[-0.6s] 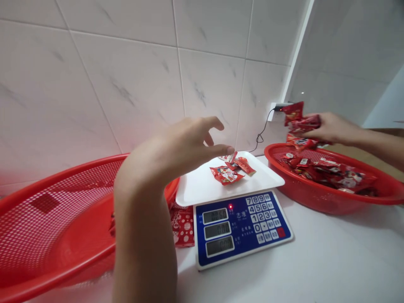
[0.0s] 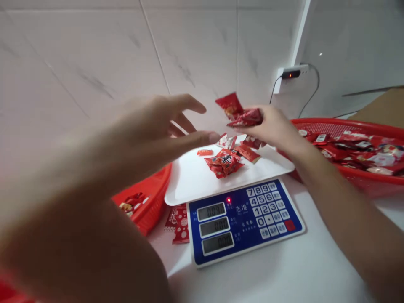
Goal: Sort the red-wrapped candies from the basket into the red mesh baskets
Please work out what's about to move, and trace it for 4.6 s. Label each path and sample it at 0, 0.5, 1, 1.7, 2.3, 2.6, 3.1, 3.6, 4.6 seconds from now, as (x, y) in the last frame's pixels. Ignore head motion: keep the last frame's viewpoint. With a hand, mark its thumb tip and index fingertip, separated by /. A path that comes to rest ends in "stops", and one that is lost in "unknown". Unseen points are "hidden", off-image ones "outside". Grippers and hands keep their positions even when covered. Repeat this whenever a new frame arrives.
handful of red candy packets: (243, 119) (248, 125) (243, 135) (247, 129) (255, 117) (249, 125) (251, 121) (272, 125) (282, 115)
dark red candy packet: (246, 118) (247, 119) (237, 131) (239, 124) (247, 111) (240, 119) (242, 115) (214, 149) (220, 161)
red candy packet with gold picture: (230, 105) (231, 126) (204, 122) (193, 186) stops
right hand: (230, 131)/(231, 119) (230, 145)/(234, 136) (241, 145)/(236, 140) (233, 144)/(236, 135) (239, 132)/(241, 124) (228, 140)/(233, 130) (237, 137)/(235, 131) (254, 123)/(248, 125) (254, 118)/(251, 112)

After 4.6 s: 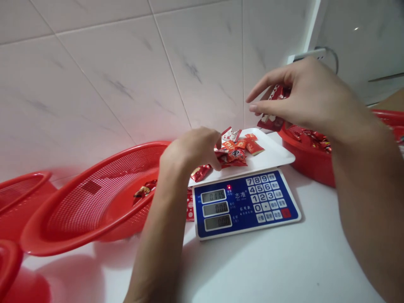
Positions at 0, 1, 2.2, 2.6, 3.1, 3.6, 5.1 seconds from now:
pile of red-wrapped candies: (235, 150) (235, 150) (235, 150) (234, 152) (234, 151) (222, 154) (193, 124)
handful of red candy packets: (275, 108) (284, 106) hidden hidden hidden hidden hidden
dark red candy packet: (221, 152) (246, 77) hidden hidden hidden hidden hidden
red candy packet with gold picture: (193, 171) (193, 171) (193, 171) (193, 171) (193, 171) (214, 165) hidden
left hand: (215, 167)/(217, 150) (218, 88)/(237, 76) unknown
right hand: (248, 111)/(246, 106) (241, 108)/(228, 64) (242, 124)/(252, 118) (244, 155)/(240, 137) (252, 166)/(241, 137) (241, 163)/(241, 126) (238, 166)/(231, 130)

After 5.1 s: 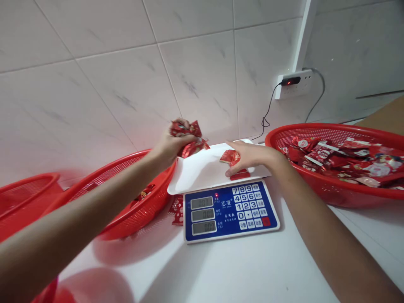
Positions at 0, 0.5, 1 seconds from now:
right hand: (226, 177)/(224, 142) (219, 174)/(220, 165) (223, 173)/(225, 159)

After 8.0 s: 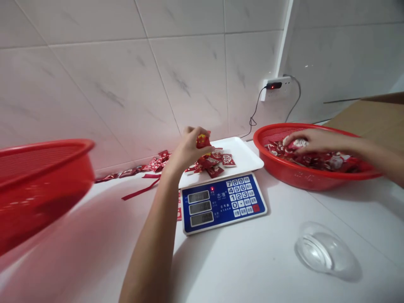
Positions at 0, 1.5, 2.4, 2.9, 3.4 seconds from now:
red and yellow candy packet: (203, 141) (201, 126) (205, 154) stops
dark red packet with white label: (298, 145) (269, 96) (229, 151) (231, 160) (231, 160)
left hand: (212, 150)/(208, 140) (219, 133)/(211, 124) (213, 126)/(209, 124) (216, 129)/(214, 126) (214, 141)/(212, 136)
right hand: (291, 151)/(283, 148) (281, 110)/(279, 87) (232, 153)/(228, 138) (274, 144)/(277, 136) (274, 150)/(270, 147)

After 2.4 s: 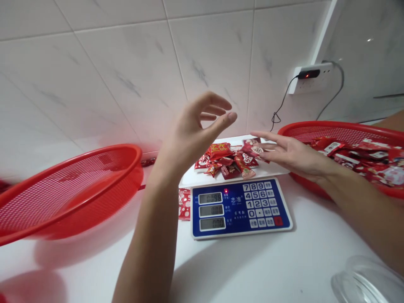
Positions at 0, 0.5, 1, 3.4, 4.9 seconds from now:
dark red packet with white label: (254, 148) (256, 159) (256, 159) hidden hidden
left hand: (238, 116)/(232, 113) (241, 119)/(238, 116) (236, 135)/(233, 129) (160, 189)/(160, 170) (159, 174)/(154, 151)
right hand: (255, 152)/(249, 134) (306, 144)/(311, 135) (306, 152)/(299, 148) (246, 175)/(241, 144) (251, 166)/(235, 158)

